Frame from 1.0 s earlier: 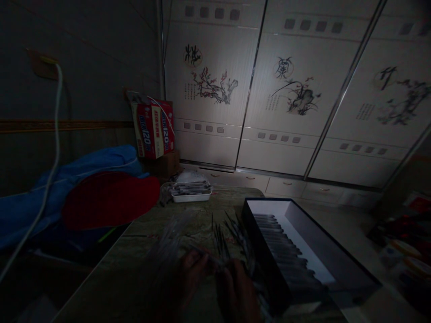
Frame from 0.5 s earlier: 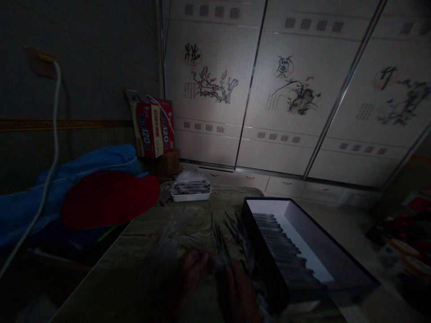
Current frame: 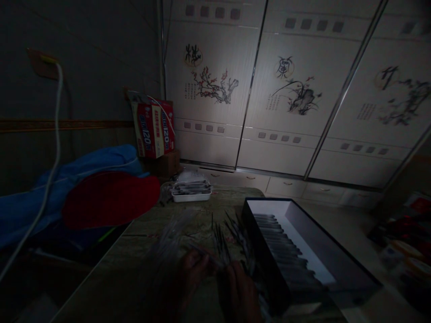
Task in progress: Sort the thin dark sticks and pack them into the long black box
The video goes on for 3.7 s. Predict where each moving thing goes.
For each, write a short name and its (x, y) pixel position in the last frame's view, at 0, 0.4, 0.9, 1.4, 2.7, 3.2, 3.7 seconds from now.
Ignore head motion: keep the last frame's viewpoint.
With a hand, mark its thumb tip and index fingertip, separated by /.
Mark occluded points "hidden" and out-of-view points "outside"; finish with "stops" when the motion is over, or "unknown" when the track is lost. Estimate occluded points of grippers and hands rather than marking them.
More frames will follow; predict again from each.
left hand: (210, 255)/(209, 256) (210, 254)/(209, 256) (211, 256)/(210, 257) (214, 274)/(224, 260) (197, 247)/(197, 245) (199, 249)/(202, 246) (195, 246)/(202, 247)
right hand: (229, 273)/(223, 270) (229, 272)/(223, 275) (225, 276)/(224, 269) (240, 270)/(238, 257) (221, 276)/(219, 279) (223, 276)/(221, 277) (222, 277)/(220, 283)

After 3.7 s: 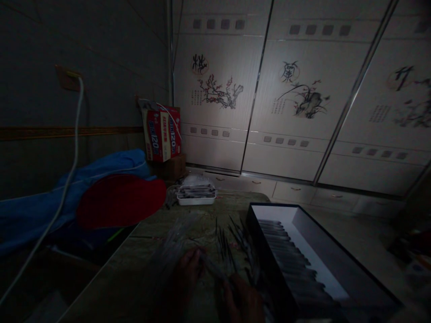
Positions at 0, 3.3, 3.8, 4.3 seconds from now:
thin dark stick in clear sleeve: (213, 267) (231, 271) hidden hidden
pile of clear plastic sleeves: (170, 247) (170, 247) (170, 247) (182, 236)
left hand: (199, 250)/(206, 252) (215, 266)/(217, 262) (201, 263)/(203, 237) (193, 243)/(186, 227)
right hand: (225, 283)/(223, 290) (250, 279)/(244, 274) (222, 296)/(216, 287) unknown

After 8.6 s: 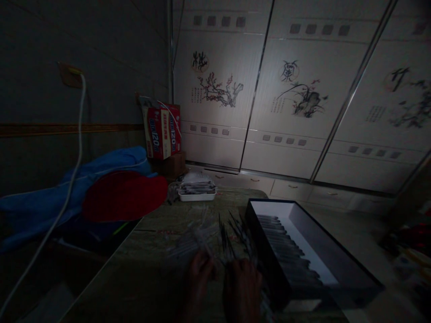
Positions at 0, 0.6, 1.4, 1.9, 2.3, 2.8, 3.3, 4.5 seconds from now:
thin dark stick in clear sleeve: (206, 250) (197, 245) (216, 262) (204, 251) (206, 253) (202, 251) (206, 252) (209, 256)
left hand: (216, 258)/(212, 256) (202, 247)/(199, 245) (228, 276)/(224, 267) (207, 252)/(205, 251) (212, 253)/(210, 252) (211, 253)/(207, 252) (212, 253)/(210, 252) (216, 258)/(215, 257)
right hand: (235, 273)/(229, 272) (220, 274)/(217, 281) unknown

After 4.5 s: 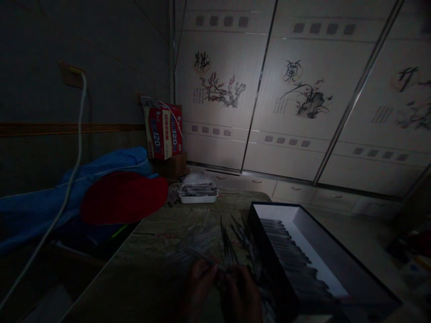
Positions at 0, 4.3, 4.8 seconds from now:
thin dark stick in clear sleeve: (211, 262) (219, 269) (293, 250)
right hand: (229, 275)/(227, 275) (227, 281)/(226, 267) (292, 259)/(285, 248)

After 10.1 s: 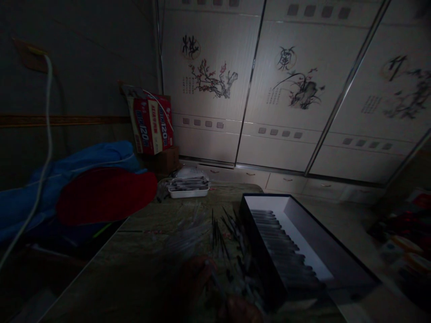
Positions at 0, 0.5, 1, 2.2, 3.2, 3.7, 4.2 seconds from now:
thin dark stick in clear sleeve: (220, 289) (288, 235) (289, 253) hidden hidden hidden hidden
left hand: (211, 260)/(214, 271) (209, 253)/(213, 263) (207, 256)/(211, 264) (176, 249)/(186, 252) (198, 250)/(197, 249) (195, 246)/(194, 251) (194, 245)/(192, 253)

